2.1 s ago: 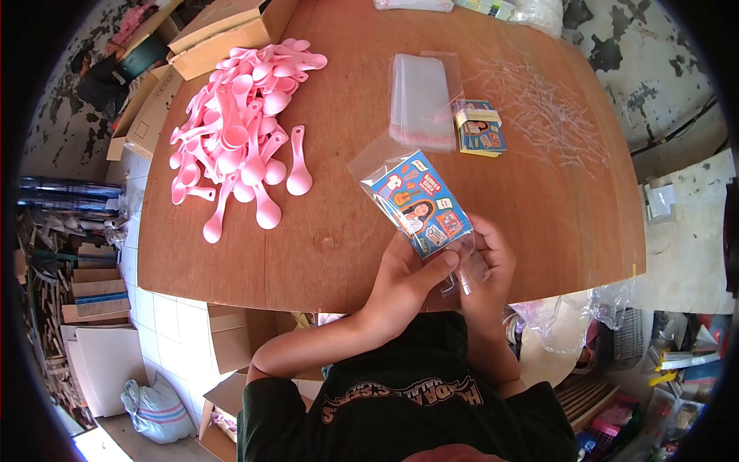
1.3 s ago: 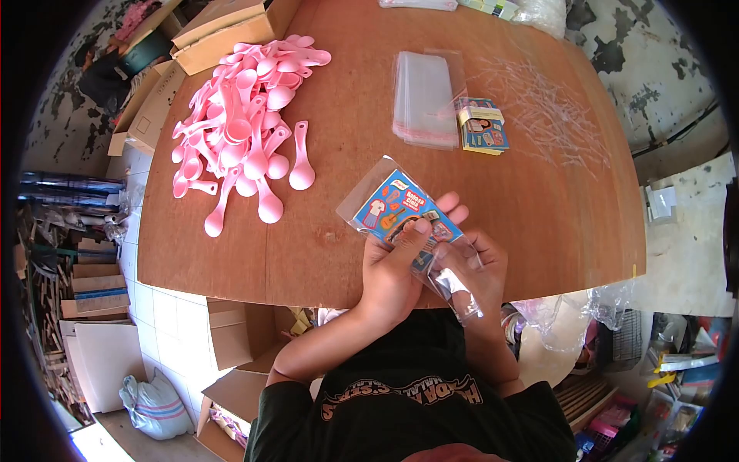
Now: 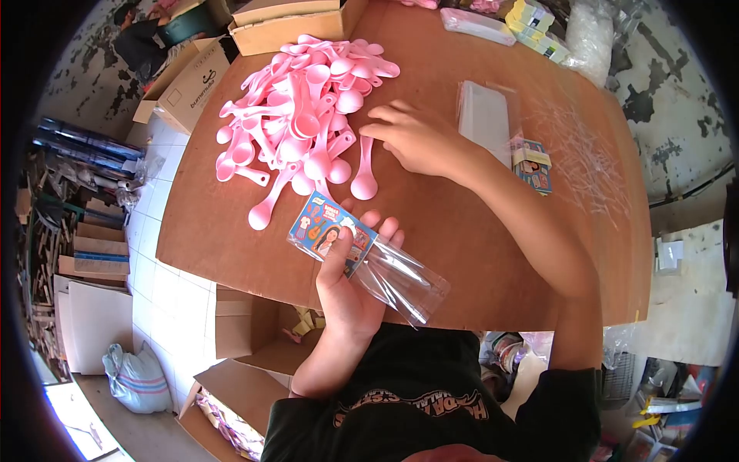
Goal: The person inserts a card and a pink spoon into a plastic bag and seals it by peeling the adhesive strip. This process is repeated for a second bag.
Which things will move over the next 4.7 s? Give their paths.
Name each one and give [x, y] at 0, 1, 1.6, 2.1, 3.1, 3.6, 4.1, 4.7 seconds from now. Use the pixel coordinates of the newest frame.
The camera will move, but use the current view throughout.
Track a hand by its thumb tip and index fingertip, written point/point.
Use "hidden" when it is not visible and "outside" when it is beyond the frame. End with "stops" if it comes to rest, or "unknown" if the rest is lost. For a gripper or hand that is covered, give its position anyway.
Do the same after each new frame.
clear plastic bag: [369, 259] [380, 238] [430, 254] [519, 222] [516, 275] [513, 265] [496, 249] [473, 237]
blue picture card with yellow back: [333, 233] [339, 213] [393, 219] [506, 223] [504, 282] [501, 309] [482, 274] [470, 259]
pink plastic spoon: [365, 171] [483, 228] [454, 265] [523, 222] [516, 283] [505, 279] [480, 257] [484, 244]
thin clear adhesive liner strip: hidden hidden hidden hidden hidden [601, 174] [590, 200] hidden
left hand: [343, 229]/[350, 205] [330, 194]/[349, 177] [396, 204]/[423, 196] [421, 222]/[405, 176] [510, 262]/[521, 239] [488, 262]/[491, 235] [473, 240]/[465, 221] [503, 264]/[474, 193]
right hand: [383, 141]/[368, 130] [510, 249]/[513, 243] [493, 295]/[492, 301] [555, 216]/[549, 201] [550, 250]/[558, 245] [632, 181]/[622, 185] [608, 204]/[603, 198] [499, 243]/[494, 223]

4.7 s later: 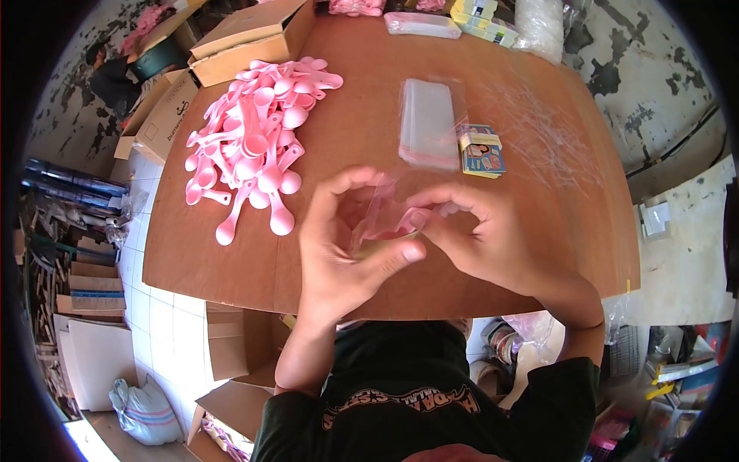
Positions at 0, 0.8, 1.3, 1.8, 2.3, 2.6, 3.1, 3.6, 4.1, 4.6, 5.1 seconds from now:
clear plastic bag: [387, 217] [389, 238] [391, 247] [386, 248] [330, 365] hidden hidden hidden hidden hidden hidden
blue picture card with yellow back: [387, 239] [390, 266] [389, 266] [386, 267] [323, 375] hidden hidden hidden hidden hidden hidden
pink plastic spoon: [406, 224] [398, 231] [399, 230] [397, 231] [343, 357] hidden hidden hidden hidden hidden hidden
clear plastic bag: hidden hidden hidden hidden hidden hidden [418, 165] [385, 190] [379, 201] [375, 205] [386, 217]
blue picture card with yellow back: hidden hidden hidden hidden hidden hidden hidden [475, 149] [473, 151] [489, 230] [463, 241]
left hand: [418, 239]/[376, 174] [359, 218]/[362, 207] [356, 227]/[369, 216] [366, 234]/[368, 221] [332, 372]/[347, 348] [277, 330]/[275, 316] [362, 269]/[394, 229] [384, 238]/[398, 208] [385, 228]/[403, 210] [396, 216]/[418, 209] [413, 217]/[432, 208]
right hand: [419, 220]/[414, 202] [416, 215]/[406, 203] [423, 218]/[410, 217] [414, 238]/[407, 222] [426, 227]/[419, 209] [466, 138]/[457, 128] [441, 208]/[428, 193] [483, 186]/[480, 169] [491, 168]/[487, 159] [530, 252]/[522, 241] [482, 283]/[483, 270]

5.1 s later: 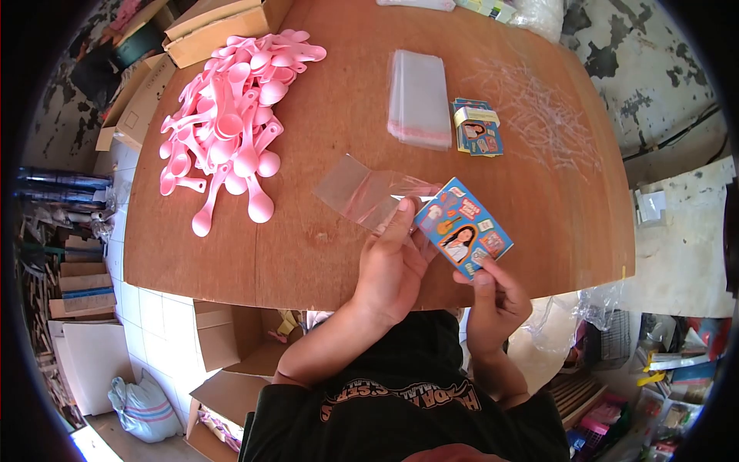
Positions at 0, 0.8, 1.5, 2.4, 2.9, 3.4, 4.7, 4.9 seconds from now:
clear plastic bag: [375, 202] [417, 219] [397, 223] [395, 244] [283, 258] [279, 247] [329, 225] [345, 226]
blue picture card with yellow back: [463, 229] [423, 222] [403, 227] [379, 236] [243, 243] [241, 234] [287, 209] [303, 204]
pink plastic spoon: [261, 143] [261, 143] [261, 143] [261, 143] [261, 143] [276, 141] [408, 249] [404, 242]
left hand: [406, 201]/[427, 190] [425, 218]/[445, 206] [421, 229]/[423, 195] [398, 239]/[409, 206] [244, 235]/[252, 203] [245, 228]/[247, 198] [276, 187]/[291, 172] [295, 183]/[318, 166]
right hand: [482, 274]/[483, 259] [461, 257]/[482, 235] [439, 261]/[450, 240] [421, 271]/[437, 248] [323, 160]/[306, 144] [297, 139]/[290, 127] [459, 278]/[462, 281] [453, 264]/[456, 273]

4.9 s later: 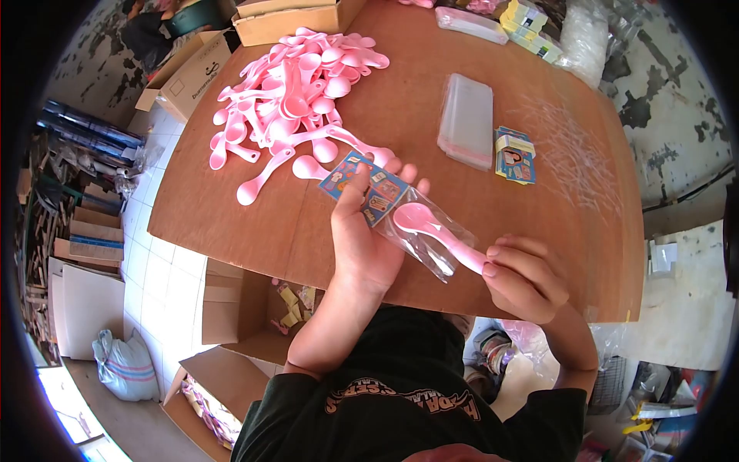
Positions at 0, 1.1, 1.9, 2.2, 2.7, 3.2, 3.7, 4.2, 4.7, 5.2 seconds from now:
clear plastic bag: [395, 214] [491, 233] [510, 259] [460, 199] [453, 195] [472, 195] [475, 185] [442, 200] [430, 230] [431, 241]
blue picture card with yellow back: [363, 187] [471, 262] [473, 292] [469, 276] [462, 249] [455, 222] [471, 212] [434, 242] [422, 260] [425, 255]
pink plastic spoon: [446, 236] [491, 258] [490, 293] [451, 229] [446, 222] [462, 214] [483, 205] [461, 212] [442, 225] [443, 225]
thin clear adhesive liner strip: hidden hidden [540, 220] [549, 109] [522, 118] hidden hidden hidden hidden hidden
left hand: [360, 167]/[381, 157] [481, 216]/[492, 200] [476, 255]/[499, 226] [415, 206]/[420, 173] [407, 207]/[407, 170] [432, 196]/[439, 178] [472, 233]/[448, 151] [456, 240]/[429, 169] [409, 211]/[411, 201] [396, 216]/[415, 205]
right hand: [485, 262]/[489, 266] [512, 207]/[511, 191] [537, 219]/[545, 213] [560, 99]/[559, 107] [531, 116]/[522, 112] [500, 211]/[490, 158] [504, 195]/[504, 184] [468, 211]/[460, 193] [453, 212]/[444, 206] [459, 217]/[451, 209]

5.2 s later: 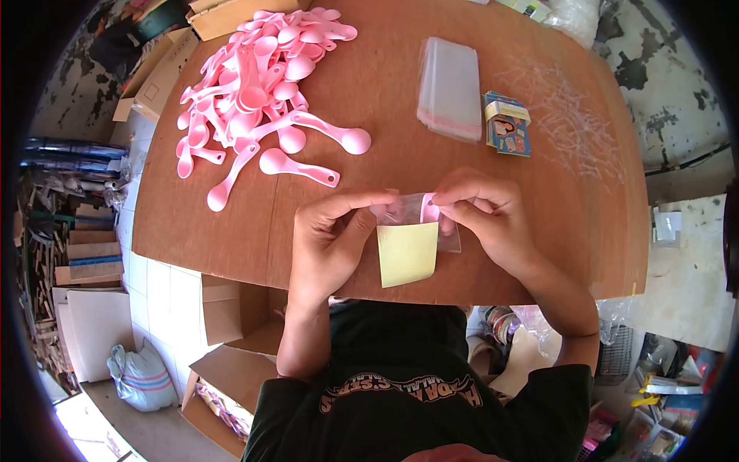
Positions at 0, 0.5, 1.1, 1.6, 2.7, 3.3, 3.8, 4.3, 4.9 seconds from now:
clear plastic bag: [413, 237] [411, 238] [404, 241] [371, 307] hidden hidden hidden hidden hidden
blue picture card with yellow back: [408, 254] [406, 255] [399, 258] [365, 321] hidden hidden hidden hidden hidden
pink plastic spoon: [428, 215] [427, 216] [422, 220] [393, 290] hidden hidden hidden hidden hidden
clear plastic bag: hidden hidden hidden hidden [455, 90] [387, 200] [386, 194] [387, 183] [384, 183]
blue picture card with yellow back: hidden hidden hidden [509, 125] hidden [517, 126] [516, 128] [536, 149] [517, 145]
left hand: [371, 211]/[391, 197] [371, 215]/[392, 205] [391, 224]/[387, 210] [364, 317]/[368, 268] [352, 304]/[386, 230] [373, 194]/[392, 170] [381, 198]/[395, 167] [388, 196]/[396, 165] [383, 192]/[391, 161]
right hand: [446, 205]/[435, 197] [450, 205]/[433, 207] [429, 234]/[428, 211] [418, 298]/[406, 267] [478, 120]/[476, 122] [518, 156]/[518, 143] [548, 144]/[549, 135] [563, 178]/[566, 167] [529, 174]/[530, 172]

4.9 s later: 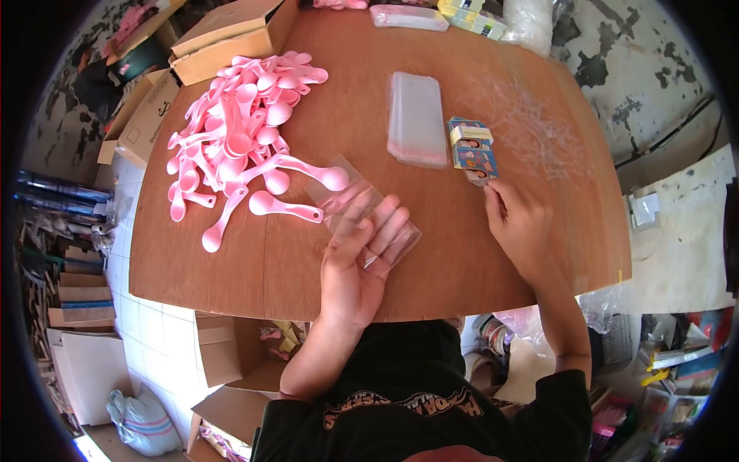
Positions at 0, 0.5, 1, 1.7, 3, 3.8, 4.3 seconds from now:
clear plastic bag: [364, 214] [362, 216] [359, 215] [360, 208] [411, 239] [391, 255] [385, 255]
blue picture card with yellow back: [478, 164] [481, 153] [480, 158] [436, 242] [404, 225] [385, 251] [366, 241]
left hand: [363, 222]/[368, 194] [362, 226]/[367, 198] [361, 222]/[362, 195] [369, 212]/[371, 188] [432, 259]/[439, 235] [387, 240]/[390, 209] [401, 256]/[409, 224]
right hand: [493, 188]/[495, 187] [502, 169]/[504, 165] [500, 177]/[503, 168] [453, 280]/[455, 269] [438, 263]/[450, 245] [424, 283]/[427, 267] [419, 276]/[437, 265]

